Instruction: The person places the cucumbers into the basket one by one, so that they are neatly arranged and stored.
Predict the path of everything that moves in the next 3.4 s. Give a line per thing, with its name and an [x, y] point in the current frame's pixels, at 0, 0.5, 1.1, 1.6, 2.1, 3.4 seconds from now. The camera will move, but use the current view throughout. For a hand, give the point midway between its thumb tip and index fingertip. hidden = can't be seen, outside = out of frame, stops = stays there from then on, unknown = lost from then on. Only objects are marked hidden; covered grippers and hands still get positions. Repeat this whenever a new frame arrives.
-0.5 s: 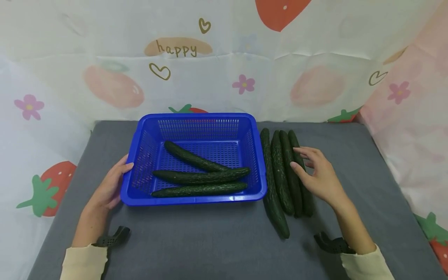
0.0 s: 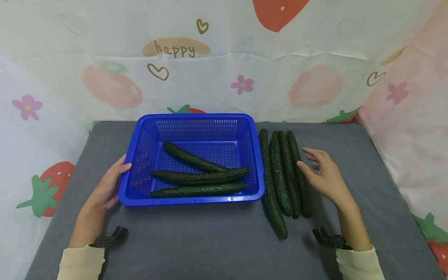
right hand: [293, 156] [293, 158] [290, 164] [294, 170] [293, 173] [296, 168]

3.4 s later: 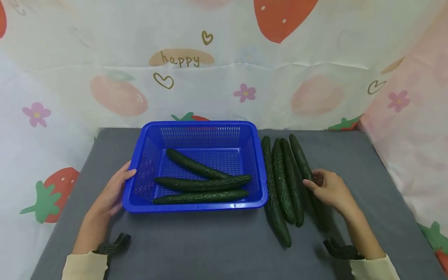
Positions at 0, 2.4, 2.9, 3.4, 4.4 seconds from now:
dark green cucumber: [309, 182] [215, 144] [204, 153] [198, 155] [204, 174]
right hand: [299, 174] [229, 148] [215, 153] [204, 154] [221, 152]

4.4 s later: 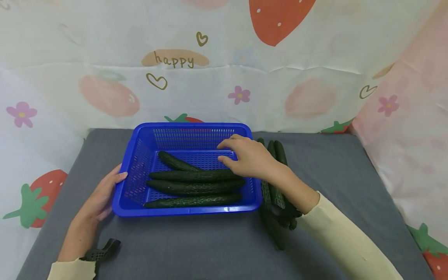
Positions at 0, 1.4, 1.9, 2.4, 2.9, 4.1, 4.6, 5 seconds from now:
dark green cucumber: [286, 179] [286, 179] [286, 179] [286, 179] [286, 179] [287, 183] [288, 185] [290, 190]
right hand: [216, 154] [251, 155] [268, 156] [275, 162] [277, 165] [277, 172] [279, 173] [281, 173]

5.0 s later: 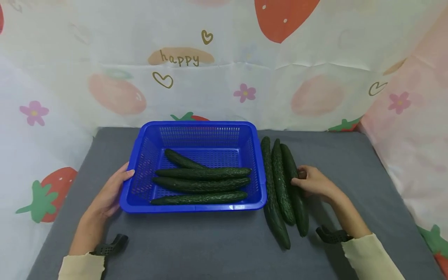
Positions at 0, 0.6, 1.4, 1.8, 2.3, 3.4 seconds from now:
dark green cucumber: [295, 189] [294, 190] [295, 194] [301, 191] [303, 182] [290, 161]
right hand: [287, 172] [284, 172] [287, 176] [291, 175] [291, 173] [282, 162]

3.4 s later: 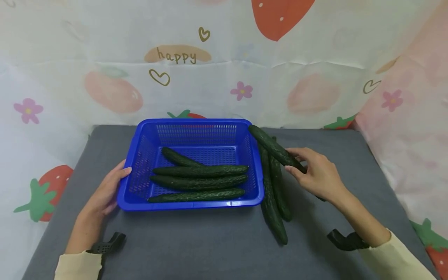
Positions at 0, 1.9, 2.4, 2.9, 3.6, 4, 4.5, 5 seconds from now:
dark green cucumber: [286, 159] [234, 131] [220, 128] [208, 133] [199, 161] stops
right hand: [279, 159] [235, 133] [224, 131] [209, 136] [198, 139] [208, 138] [226, 139] [240, 140]

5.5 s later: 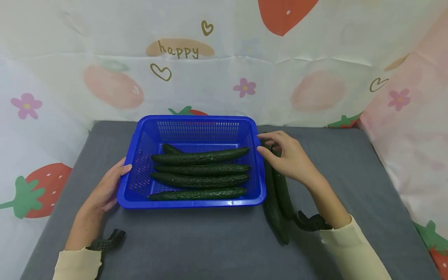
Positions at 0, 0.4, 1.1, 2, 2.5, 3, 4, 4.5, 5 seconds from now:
dark green cucumber: [280, 181] [280, 181] [280, 181] [280, 181] [280, 181] [279, 180] [286, 185] [286, 185] [291, 184]
right hand: [254, 143] [263, 147] [272, 154] [275, 162] [273, 164] [272, 164] [276, 171] [278, 174] [283, 173]

